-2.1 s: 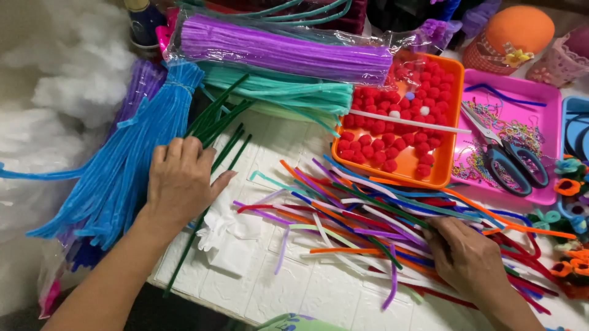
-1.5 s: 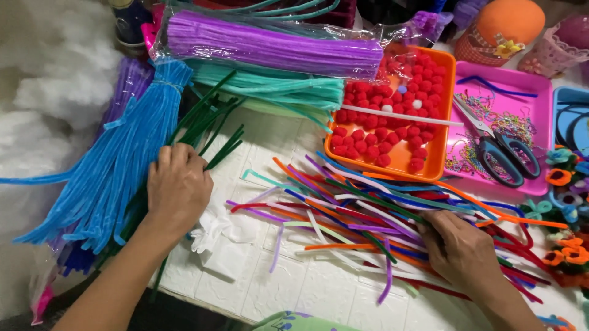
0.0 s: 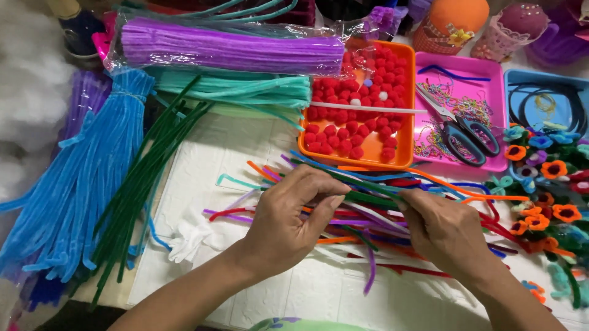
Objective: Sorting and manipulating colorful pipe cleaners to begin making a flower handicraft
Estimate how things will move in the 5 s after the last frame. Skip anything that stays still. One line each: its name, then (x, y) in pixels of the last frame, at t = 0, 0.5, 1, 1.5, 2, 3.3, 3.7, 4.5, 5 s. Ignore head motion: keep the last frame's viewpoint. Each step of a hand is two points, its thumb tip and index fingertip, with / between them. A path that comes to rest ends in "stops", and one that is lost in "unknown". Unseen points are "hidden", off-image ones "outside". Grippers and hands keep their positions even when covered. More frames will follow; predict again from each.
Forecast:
pair of purple pipe cleaners: hidden hidden hidden hidden hidden (388, 220) (392, 214) (378, 203) (375, 203)
left hand: (337, 196)/(346, 192) (337, 193)/(344, 187) (313, 181)/(322, 174) (312, 189)/(318, 183) (321, 216)/(322, 202) (349, 210)/(350, 208) (354, 213)/(357, 204) (327, 217)/(323, 212) (323, 223)/(320, 216)
right hand: (402, 203)/(400, 198) (393, 215)/(388, 207) (360, 220)/(366, 222) (362, 225)/(370, 222) (359, 228)/(363, 221) (358, 217)/(355, 200) (363, 215)/(374, 218) (384, 221)/(376, 222) (375, 209)/(383, 220)

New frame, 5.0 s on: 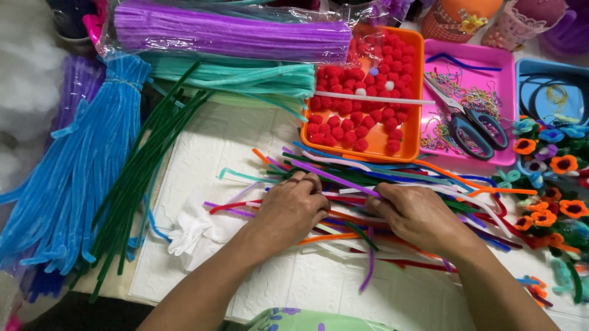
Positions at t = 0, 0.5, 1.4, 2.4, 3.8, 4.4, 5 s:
pair of purple pipe cleaners: (379, 196) (374, 202) (373, 204) (390, 192) (388, 198) (401, 185) (388, 176)
left hand: (325, 215)/(322, 208) (330, 222)/(329, 213) (342, 222)/(335, 211) (335, 198)/(327, 188) (322, 176)/(333, 170) (327, 184)/(332, 164) (331, 188)/(338, 177)
right hand: (378, 201)/(387, 212) (370, 210)/(378, 214) (373, 217)/(380, 214) (392, 201)/(402, 205) (381, 206)/(391, 215) (398, 196)/(413, 210) (383, 181)/(392, 200)

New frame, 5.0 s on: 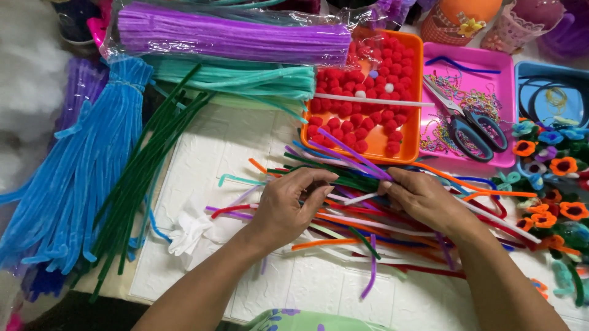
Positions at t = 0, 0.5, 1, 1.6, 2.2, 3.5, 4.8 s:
pair of purple pipe cleaners: (387, 177) (387, 176) (386, 173) (385, 173) (386, 173) (384, 173) (407, 159)
left hand: (329, 188)/(336, 178) (337, 230)/(331, 213) (333, 212)/(329, 208) (343, 218)/(333, 217) (327, 224)/(325, 214) (343, 196)/(341, 197) (364, 197)/(359, 177)
right hand: (381, 182)/(391, 201) (382, 180)/(389, 198) (380, 179)/(387, 196) (380, 180)/(386, 194) (381, 177)/(386, 194) (381, 179)/(383, 193) (403, 173)/(420, 180)

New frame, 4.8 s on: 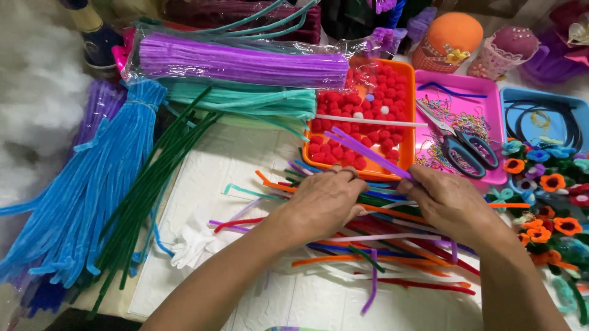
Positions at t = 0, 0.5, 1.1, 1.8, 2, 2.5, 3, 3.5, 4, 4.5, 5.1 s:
pair of purple pipe cleaners: (405, 176) (402, 179) (392, 187) (380, 194) (381, 195) (387, 185) (399, 176) (390, 183) (390, 180) (501, 143) (409, 184)
single purple pipe cleaner: hidden hidden hidden hidden hidden (347, 203) (330, 184) (380, 202) (360, 215) (349, 199) (372, 211)
left hand: (365, 213)/(359, 193) (353, 225)/(357, 225) (359, 275)/(350, 251) (346, 202)/(343, 210) (343, 204)/(339, 215) (339, 198)/(332, 210) (330, 190)/(321, 193) (340, 211)/(337, 208) (330, 217)/(327, 221) (310, 199)/(308, 211) (367, 193)/(356, 192)
right hand: (401, 189)/(418, 196) (402, 190)/(401, 201) (389, 197)/(399, 205) (379, 204)/(375, 207) (380, 202)/(380, 207) (381, 192)/(388, 200) (392, 186)/(387, 190) (388, 192)/(383, 203) (384, 187)/(379, 199) (490, 149)/(465, 155) (409, 193)/(398, 206)

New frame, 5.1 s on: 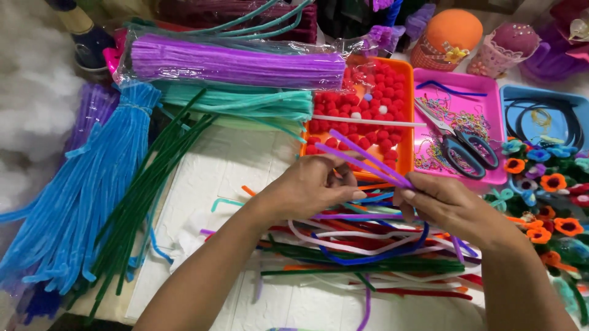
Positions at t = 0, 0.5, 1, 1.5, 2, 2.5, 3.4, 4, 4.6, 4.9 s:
pair of purple pipe cleaners: (405, 185) (392, 184) (422, 167) (380, 202) (391, 197) (405, 195) (467, 170) (543, 156) (454, 168) (451, 169)
pale pink pipe cleaner: (354, 250) (354, 250) (354, 250) (380, 216) (382, 193) (396, 191) (441, 149) (551, 75) (427, 143) (425, 141)
single purple pipe cleaner: (364, 217) (364, 217) (364, 217) (360, 212) (356, 206) (392, 206) stops
left hand: (363, 195)/(352, 194) (348, 150)/(361, 151) (326, 259)/(318, 237) (357, 196)/(356, 188) (353, 178)/(345, 179) (323, 182)/(327, 180) (328, 176)/(326, 182) (319, 181)/(325, 187) (315, 191)/(332, 188) (363, 213)/(359, 189)
right hand: (405, 194)/(395, 208) (392, 194)/(390, 209) (420, 176)/(424, 196) (384, 215)/(364, 206) (386, 204)/(371, 215) (402, 207)/(423, 215) (460, 184)/(444, 169) (532, 153)/(509, 159) (443, 174)/(427, 175) (441, 177)/(422, 176)

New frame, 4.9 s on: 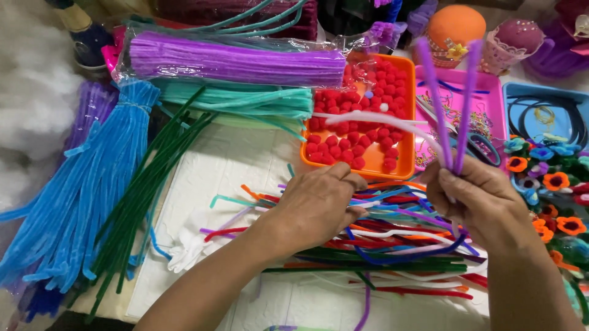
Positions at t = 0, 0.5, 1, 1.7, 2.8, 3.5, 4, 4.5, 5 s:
pair of purple pipe cleaners: (454, 168) (389, 194) (377, 169) (387, 174) (382, 161) stops
pale pink pipe cleaner: (428, 140) (364, 182) (336, 157) (360, 170) (364, 159) (369, 160) (367, 158) stops
single purple pipe cleaner: (400, 211) (400, 211) (400, 211) (400, 211) (400, 211) (400, 211) (400, 211) (373, 199) (382, 197)
left hand: (365, 212)/(361, 188) (384, 189)/(387, 182) (324, 123)/(326, 166) (327, 142)/(331, 168) (309, 144)/(319, 156) (271, 137)/(265, 119) (319, 171)/(320, 159) (328, 193)/(331, 180) (334, 200)/(331, 174)
right hand: (444, 177)/(424, 175) (387, 208)/(379, 215) (408, 196)/(399, 202) (444, 207)/(437, 185) (383, 166)/(376, 143) (387, 165)/(377, 158) (386, 161)/(380, 144) (369, 205)/(370, 201) (424, 205)/(421, 203)

